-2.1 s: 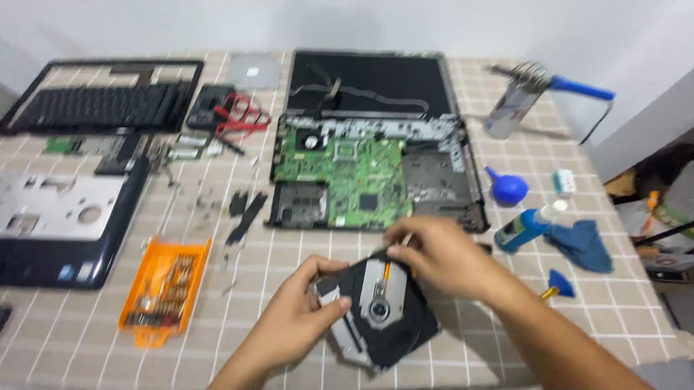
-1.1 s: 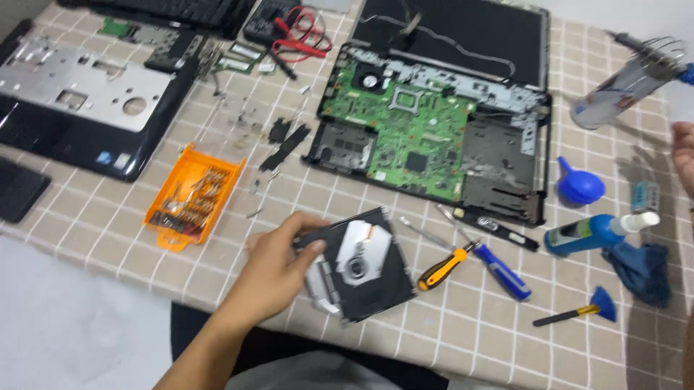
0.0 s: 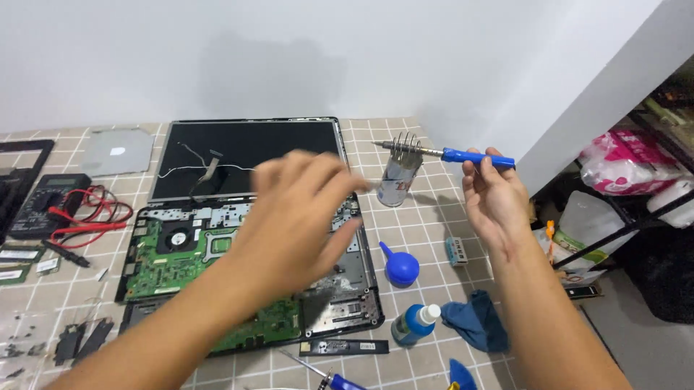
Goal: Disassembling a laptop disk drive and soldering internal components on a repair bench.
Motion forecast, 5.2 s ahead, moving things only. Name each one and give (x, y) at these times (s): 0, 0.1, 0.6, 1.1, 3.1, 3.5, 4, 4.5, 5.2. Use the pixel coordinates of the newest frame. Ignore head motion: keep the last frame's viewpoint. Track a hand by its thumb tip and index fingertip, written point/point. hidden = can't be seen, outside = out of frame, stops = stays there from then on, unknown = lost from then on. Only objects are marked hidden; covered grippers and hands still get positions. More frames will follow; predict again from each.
blue-handled soldering iron: (446, 155) (451, 158) (479, 150) (503, 142) outside outside outside outside outside
left hand: (355, 225)/(360, 191) (388, 196)/(395, 160) (409, 161)/(427, 127) (408, 151)/(415, 115) outside outside outside outside outside
right hand: (485, 160)/(489, 153) (491, 161)/(495, 156) (526, 151)/(529, 151) (554, 148)/(550, 140) outside outside outside outside outside

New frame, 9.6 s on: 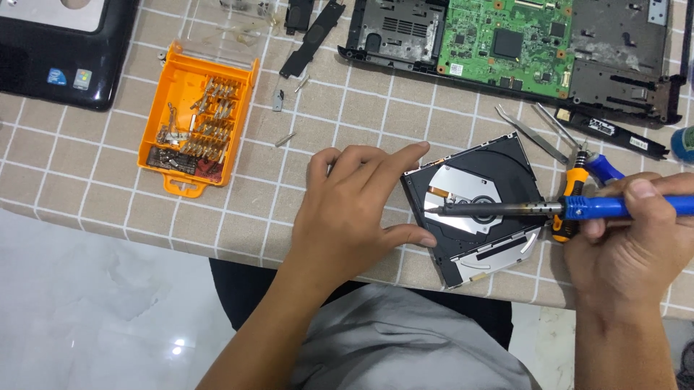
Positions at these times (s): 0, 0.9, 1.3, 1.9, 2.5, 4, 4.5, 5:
blue-handled soldering iron: (563, 208) (562, 209) (563, 209) (563, 209) (561, 208) (561, 207) (561, 207) (584, 206)
left hand: (435, 245)/(419, 150) (436, 246)/(420, 150) (436, 246)/(420, 149) (435, 247)/(421, 151) (436, 247)/(421, 151) (435, 248)/(421, 152) (436, 247)/(420, 152) (440, 250)/(389, 110)
right hand: (633, 186)/(645, 201) (633, 186)/(642, 202) (635, 186)/(644, 201) (631, 186)/(643, 202) (633, 184)/(642, 200) (634, 183)/(642, 200) (635, 186)/(643, 198) (652, 186)/(660, 211)

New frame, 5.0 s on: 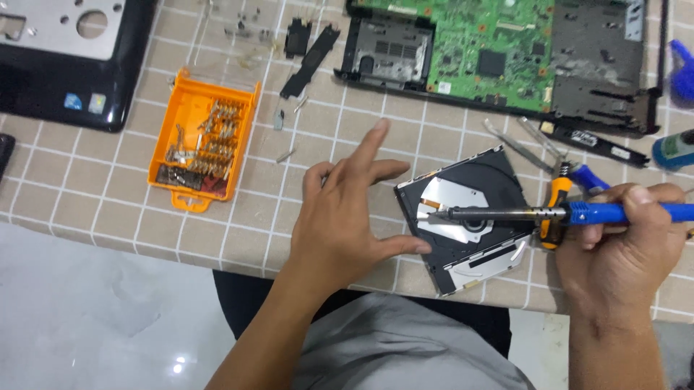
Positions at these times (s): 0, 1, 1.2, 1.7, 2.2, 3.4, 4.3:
black and silver optical disk drive: (464, 220) (440, 217) (448, 219) (468, 224) (477, 227) stops
blue-handled soldering iron: (568, 213) outside outside (577, 230) (564, 226) (558, 226) (573, 223)
left hand: (432, 257)/(380, 128) (436, 273)/(426, 155) (441, 276)/(437, 161) (434, 268)/(423, 163) (428, 261)/(418, 163) (427, 261)/(418, 162) (427, 260)/(416, 157)
right hand: (629, 194)/(638, 217) outside outside (648, 214)/(648, 229) (626, 204)/(631, 216) (618, 204)/(622, 216) (636, 203)/(637, 219)

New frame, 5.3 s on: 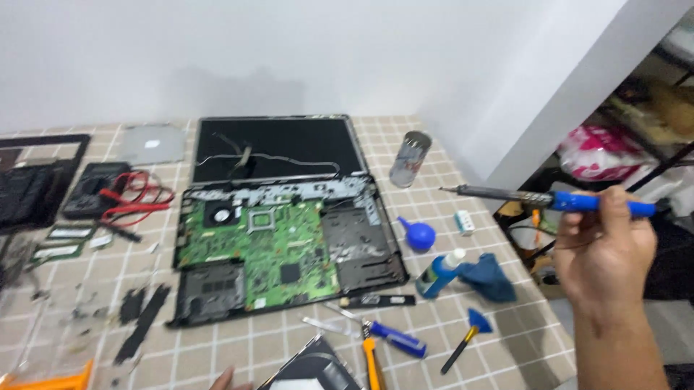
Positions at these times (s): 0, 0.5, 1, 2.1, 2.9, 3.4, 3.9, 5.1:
blue-handled soldering iron: (554, 200) (540, 177) (509, 138) (493, 151) (506, 135) (499, 133) (502, 136) (529, 154)
right hand: (614, 189)/(613, 199) (588, 170)/(588, 177) (543, 136)/(555, 130) (522, 169)/(527, 166) (543, 127)/(546, 128) (532, 123)/(536, 122) (536, 133)/(544, 123) (577, 147)/(581, 147)

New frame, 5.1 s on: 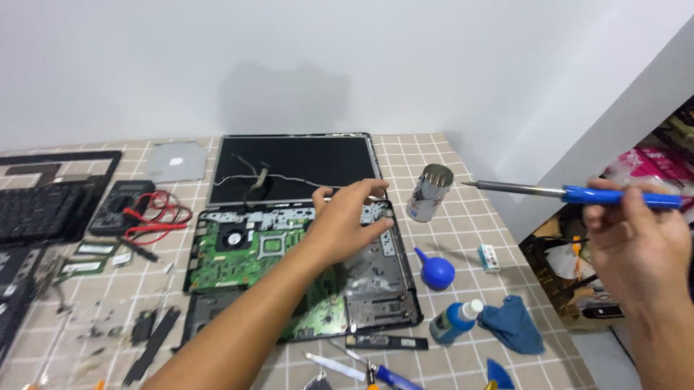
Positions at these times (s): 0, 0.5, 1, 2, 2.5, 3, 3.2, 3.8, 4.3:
black and silver optical disk drive: (318, 383) (318, 383) outside outside outside outside stops
blue-handled soldering iron: (568, 194) (620, 346) outside outside outside stops
left hand: (392, 224)/(388, 189) outside outside outside outside outside stops
right hand: (628, 191)/(633, 192) (656, 343)/(651, 331) outside outside outside stops

